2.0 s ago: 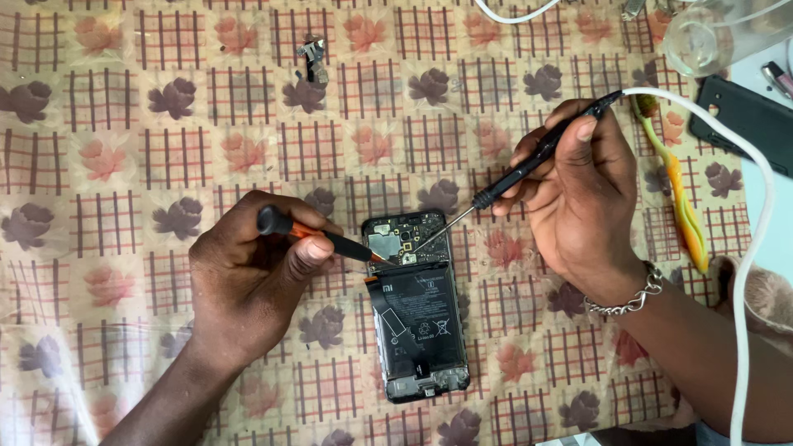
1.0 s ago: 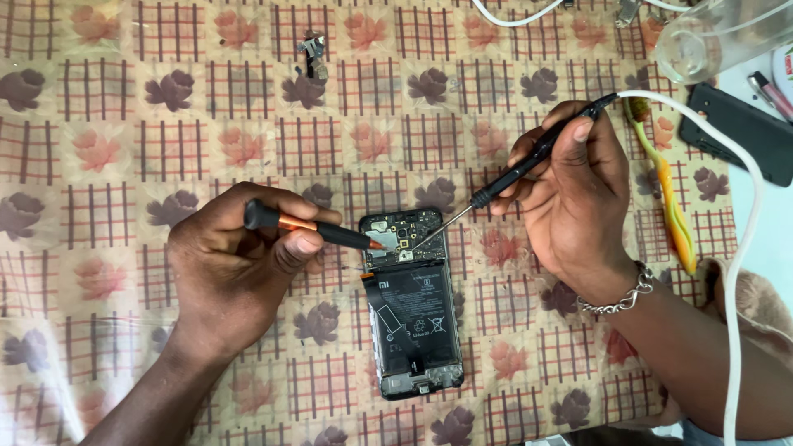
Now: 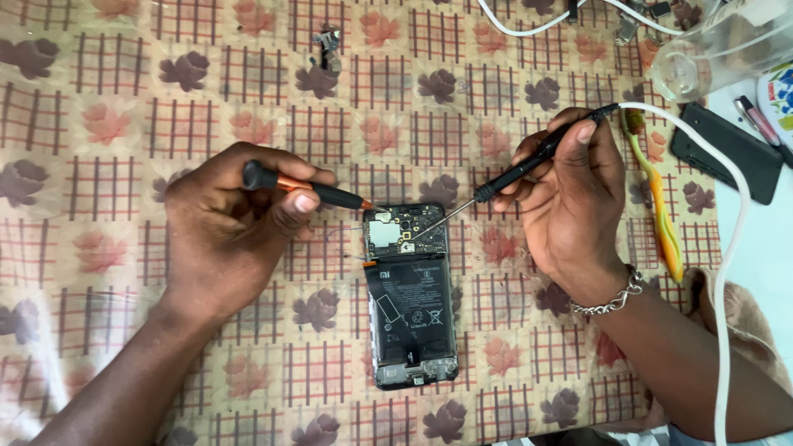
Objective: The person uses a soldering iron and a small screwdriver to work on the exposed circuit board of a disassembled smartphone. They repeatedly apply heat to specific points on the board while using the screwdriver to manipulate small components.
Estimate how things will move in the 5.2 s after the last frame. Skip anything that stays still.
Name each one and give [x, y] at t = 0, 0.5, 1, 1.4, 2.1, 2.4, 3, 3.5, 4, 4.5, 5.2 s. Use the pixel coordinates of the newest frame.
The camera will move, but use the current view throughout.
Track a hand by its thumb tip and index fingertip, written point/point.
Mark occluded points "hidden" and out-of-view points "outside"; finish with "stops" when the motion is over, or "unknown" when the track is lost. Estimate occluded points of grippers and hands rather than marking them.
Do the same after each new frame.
black soldering iron with white cord: [524, 166] [527, 165] [533, 169] [538, 167] [558, 164] stops
black and orange screwdriver: [315, 190] [316, 191] [291, 181] [282, 171] [308, 193] [314, 199] [322, 202] [293, 213] [265, 177] [254, 199] [323, 161]
left hand: [313, 192]/[307, 176] [312, 190]/[308, 178] [282, 181]/[282, 167] [272, 176]/[268, 164] [298, 169]/[287, 175] [313, 178]/[299, 179] [329, 199]/[311, 186] [300, 182]/[279, 211] [290, 183]/[291, 147] [313, 232]/[329, 151] [331, 216]/[322, 196]
right hand: [592, 127]/[552, 144] [593, 127]/[555, 143] [603, 131]/[563, 145] [605, 128]/[564, 146] [634, 119]/[592, 127] [632, 121]/[591, 124] [623, 116]/[580, 129] [626, 117]/[583, 121] [621, 114]/[578, 133] [624, 116]/[581, 125] [627, 122]/[584, 130]

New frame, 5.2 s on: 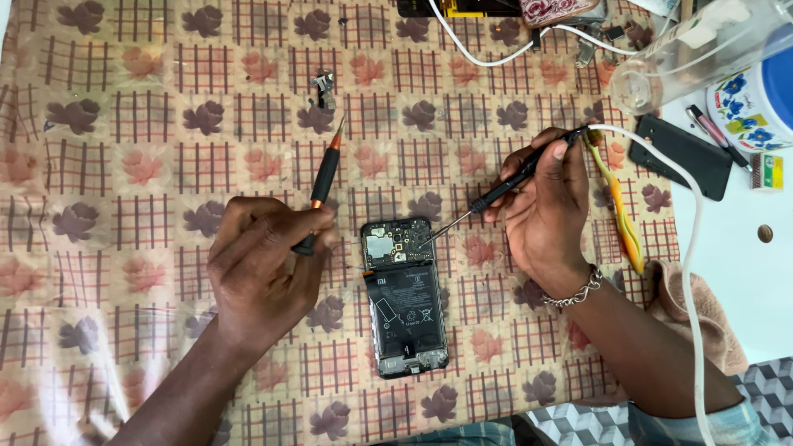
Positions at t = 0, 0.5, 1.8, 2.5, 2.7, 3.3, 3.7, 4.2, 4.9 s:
black and orange screwdriver: [322, 186] [302, 226] [318, 228] [322, 231] [321, 237] [327, 236] [321, 244] [323, 234] [327, 234]
left hand: [331, 230]/[324, 215] [281, 233]/[289, 222] [329, 236]/[324, 215] [338, 245]/[326, 218] [339, 258]/[320, 231] [333, 247]/[325, 224] [330, 257]/[317, 238] [327, 243]/[320, 220] [329, 242]/[328, 224]
right hand: [565, 145]/[534, 150] [573, 146]/[542, 148] [575, 150]/[541, 155] stops

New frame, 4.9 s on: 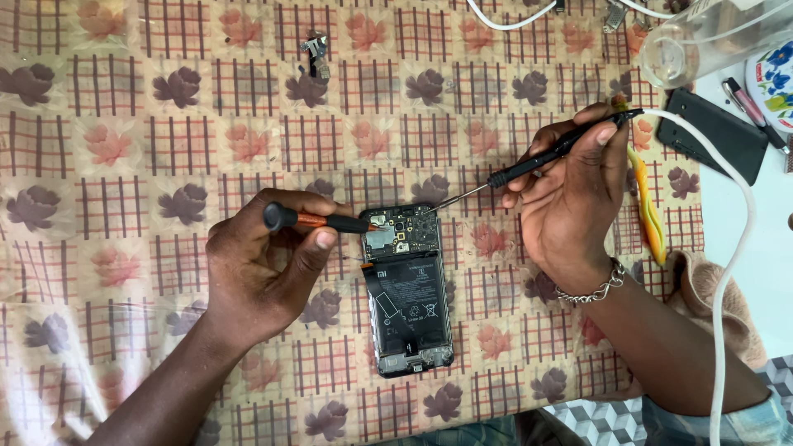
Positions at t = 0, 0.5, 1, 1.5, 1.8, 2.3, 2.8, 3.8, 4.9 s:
black soldering iron with white cord: [540, 159] [540, 159] [538, 158] [536, 156] [535, 157] [535, 157] [534, 158] [532, 158] [519, 162]
black and orange screwdriver: [326, 222] [336, 224] [336, 223] [327, 227] [338, 229] [333, 228] [339, 230] [335, 222] [341, 229]
left hand: [329, 231]/[327, 211] [336, 235]/[335, 217] [339, 232]/[337, 210] [329, 231]/[321, 211] [340, 237]/[333, 215] [338, 236]/[329, 214] [341, 239]/[334, 217] [336, 229]/[330, 212] [345, 234]/[336, 217]
right hand: [614, 130]/[574, 132] [614, 130]/[575, 132] [610, 131]/[570, 132] [590, 131]/[560, 135] [591, 132]/[559, 136] [589, 130]/[557, 136] [587, 131]/[555, 138] [587, 133]/[555, 137] [550, 146]/[539, 148]

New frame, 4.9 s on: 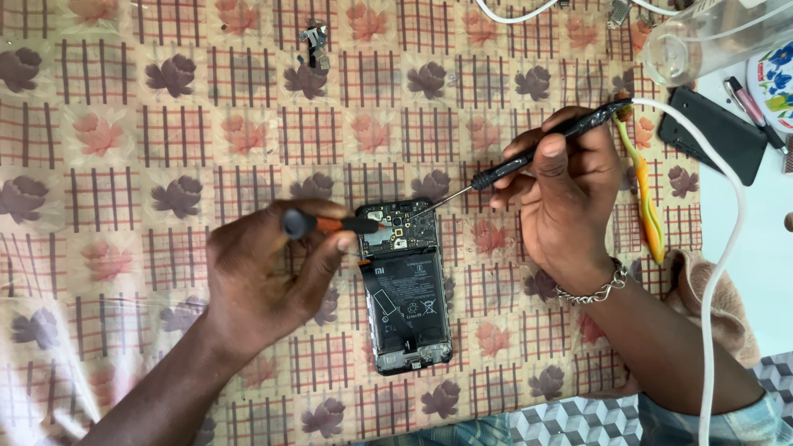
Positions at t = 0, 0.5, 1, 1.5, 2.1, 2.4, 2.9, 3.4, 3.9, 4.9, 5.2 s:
black soldering iron with white cord: [524, 157] [520, 158] [525, 157] [537, 152] [530, 186] [445, 222] [421, 236] [418, 246] [634, 130] [507, 135] [509, 135]
black and orange screwdriver: [341, 224] [345, 226] [344, 224] [345, 226] [285, 244] [301, 224] [317, 233] [340, 252] [309, 247] [292, 150] [292, 150]
left hand: [345, 229]/[336, 211] [350, 235]/[339, 215] [349, 233]/[341, 213] [346, 237]/[340, 218] [289, 230]/[295, 240] [318, 226]/[313, 247] [339, 231]/[329, 239] [376, 252]/[365, 234] [337, 243]/[345, 221] [390, 253]/[384, 239] [386, 242]/[391, 217]
right hand: [557, 141]/[544, 143] [543, 134]/[534, 139] [562, 135]/[547, 143] [569, 128]/[561, 139] [529, 153]/[510, 148] [428, 254]/[426, 213] [421, 240]/[413, 225] [393, 257]/[404, 245] [718, 121]/[630, 109] [569, 136]/[522, 137] [576, 131]/[524, 136]

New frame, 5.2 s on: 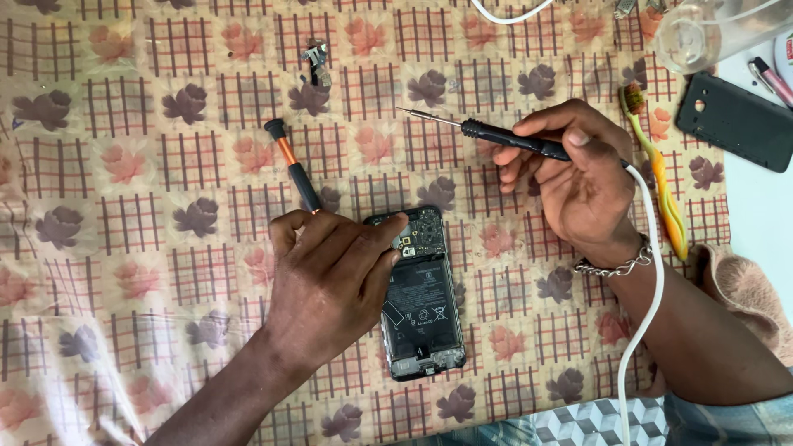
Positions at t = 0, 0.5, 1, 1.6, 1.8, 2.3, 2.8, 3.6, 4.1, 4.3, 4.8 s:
black soldering iron with white cord: [513, 139] [514, 143] [512, 149] [511, 152] [512, 141] [573, 142] [548, 147] [543, 149] stops
black and orange screwdriver: [295, 170] [295, 170] [295, 170] [295, 170] [296, 180] [274, 166] [271, 252] [286, 190] [307, 84] [306, 81] [326, 73]
left hand: [394, 250]/[397, 225] [388, 228]/[403, 222] [386, 241]/[389, 244] [320, 193]/[334, 190] [307, 197]/[305, 165] [254, 163]/[254, 109] [191, 253]/[294, 179] [303, 175]/[302, 172] [309, 86]/[305, 76] [312, 86]/[307, 81] [320, 82]/[313, 73]
right hand: [581, 130]/[529, 138] [577, 137]/[525, 139] [564, 147]/[523, 142] [548, 157]/[515, 141] [512, 167]/[512, 133] [628, 106]/[572, 133] [584, 130]/[539, 138] [569, 142]/[526, 143] stops

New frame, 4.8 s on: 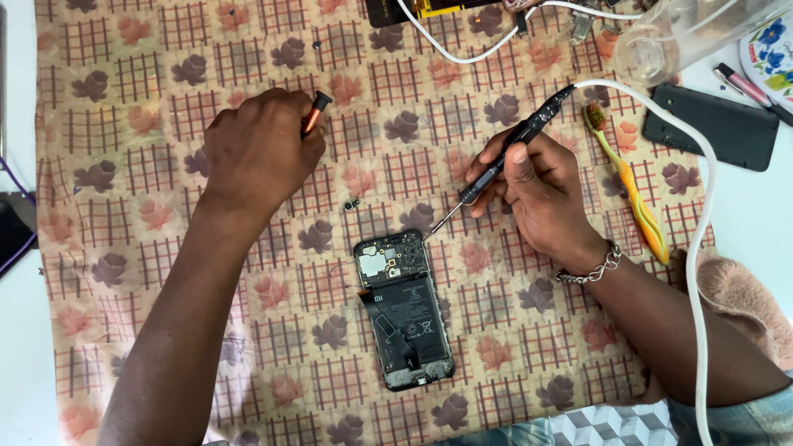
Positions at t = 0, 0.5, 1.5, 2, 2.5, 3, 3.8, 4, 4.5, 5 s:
black soldering iron with white cord: [498, 165] [499, 163] [499, 164] [492, 167] [489, 170] [490, 169] [487, 170] [487, 172] [484, 174] [481, 176]
black and orange screwdriver: [309, 125] [308, 134] [304, 219] [310, 225] [308, 228] [311, 231] [309, 232] [306, 227] [313, 228] [312, 231]
left hand: [309, 132]/[302, 126] [310, 138]/[307, 131] [304, 212]/[308, 207] [307, 225]/[314, 219] [311, 235]/[318, 222] [314, 239]/[325, 231] [317, 248]/[325, 227] [312, 245]/[315, 223] [324, 246]/[326, 227] [325, 250]/[326, 228]
right hand: [520, 153]/[490, 161] [519, 151]/[489, 159] [520, 154]/[490, 164] [512, 160]/[485, 167] [509, 165]/[481, 169] [514, 157]/[485, 166] [506, 162]/[485, 170] [504, 163]/[484, 173] [492, 165]/[484, 159] [490, 167]/[481, 163]

